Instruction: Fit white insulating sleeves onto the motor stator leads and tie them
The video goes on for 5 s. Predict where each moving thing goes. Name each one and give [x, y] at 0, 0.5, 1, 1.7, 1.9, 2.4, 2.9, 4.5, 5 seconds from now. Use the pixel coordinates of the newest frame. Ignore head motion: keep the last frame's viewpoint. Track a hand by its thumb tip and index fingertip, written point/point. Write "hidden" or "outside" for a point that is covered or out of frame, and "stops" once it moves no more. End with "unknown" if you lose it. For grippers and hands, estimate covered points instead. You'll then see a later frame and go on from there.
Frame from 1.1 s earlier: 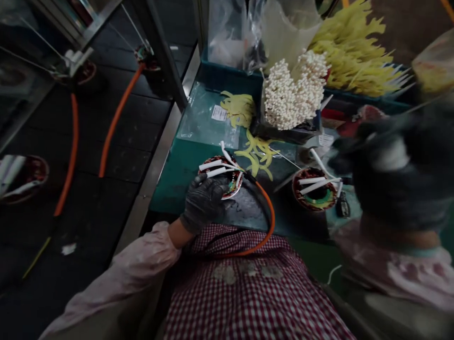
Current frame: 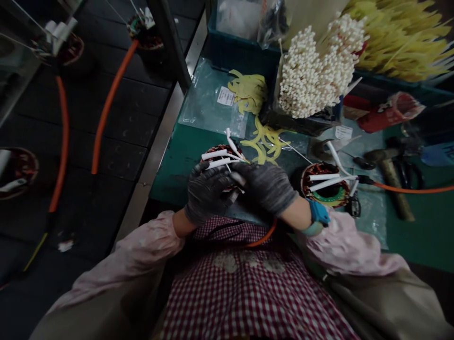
left hand: [233, 188]/[235, 181] [236, 186]/[235, 179] [236, 186]/[233, 180] [236, 187]/[235, 179] [237, 187]/[234, 180] [236, 186]/[235, 181] [203, 182]/[215, 184] [232, 187]/[225, 178] [231, 186]/[229, 178]
right hand: [230, 177]/[232, 175] [233, 174]/[231, 175] [237, 177]/[237, 176] [239, 178]/[236, 179] [238, 189]/[236, 188] [226, 168]/[220, 171] unknown

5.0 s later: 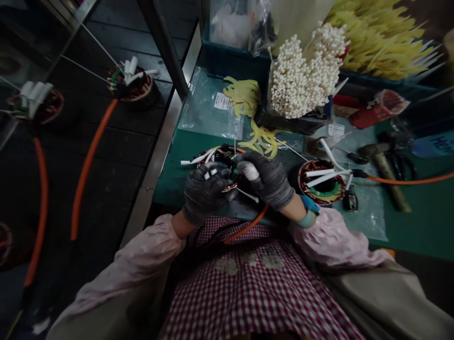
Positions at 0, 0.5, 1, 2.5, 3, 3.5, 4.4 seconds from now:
motor stator with white sleeves and orange cable: [221, 169] [220, 169] [221, 169] hidden [222, 167] [228, 182] [250, 181]
small white glue bottle: [323, 145] [323, 145] [323, 145] [332, 144] [350, 132] [243, 202] [263, 196]
right hand: [234, 168]/[233, 161] [227, 166]/[224, 171] [230, 174]/[230, 171] [326, 142]/[338, 143] [337, 127]/[341, 135] [241, 208]/[235, 191] [253, 200]/[252, 186]

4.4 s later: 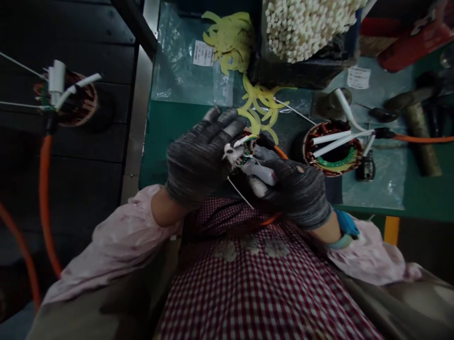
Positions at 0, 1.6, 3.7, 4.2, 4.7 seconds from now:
motor stator with white sleeves and orange cable: [241, 156] [233, 143] hidden hidden hidden
motor stator with white sleeves and orange cable: [332, 149] [332, 149] [332, 149] [329, 150] [289, 168]
small white glue bottle: [260, 172] hidden [350, 91] stops
left hand: [241, 149]/[246, 123] [232, 144]/[227, 120] unknown

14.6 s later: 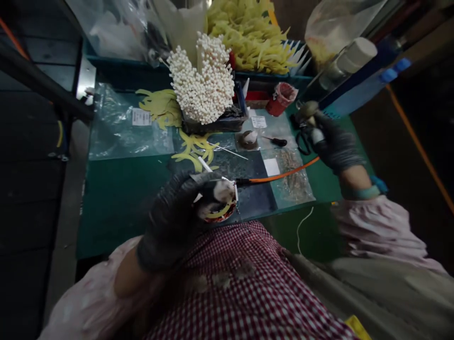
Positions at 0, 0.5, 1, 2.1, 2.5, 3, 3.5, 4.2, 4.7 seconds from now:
motor stator with white sleeves and orange cable: [219, 201] [217, 200] [214, 197] [213, 198] [218, 196] [225, 192] [219, 199] [215, 198] [211, 196]
wooden-handled hammer: [312, 123] [295, 138] stops
black-handled screwdriver: [206, 201] [249, 172] [286, 153] [284, 149] stops
curved green circuit board: hidden hidden hidden hidden [259, 186] [257, 187] [260, 180] [253, 190] [207, 211]
left hand: [206, 196]/[220, 178] [233, 165]/[237, 162] [201, 197]/[197, 178] [214, 213]/[222, 207] [230, 207]/[230, 203] [241, 191]/[242, 192] [225, 210]/[222, 202] [215, 214]/[210, 208] [213, 192]/[208, 180]
right hand: [308, 127]/[310, 111] [255, 170]/[249, 145] [290, 162]/[289, 145] unknown

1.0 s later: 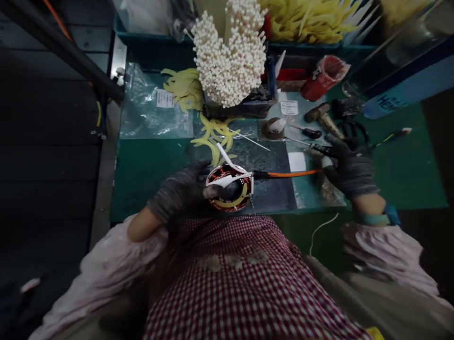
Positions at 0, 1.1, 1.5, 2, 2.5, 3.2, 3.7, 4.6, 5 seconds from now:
motor stator with white sleeves and orange cable: [229, 187] [228, 187] [233, 186] [241, 184] [234, 190] [230, 188] [226, 185] [199, 191] [201, 192]
curved green circuit board: hidden hidden [281, 182] [278, 183] [283, 175] [273, 186] [221, 200] hidden hidden
left hand: [217, 185]/[215, 165] [228, 203]/[236, 198] [244, 200]/[245, 196] [259, 186]/[260, 186] [239, 202]/[237, 193] [228, 205]/[224, 197] [228, 182]/[225, 169] [192, 207]/[181, 175] [194, 210]/[184, 175]

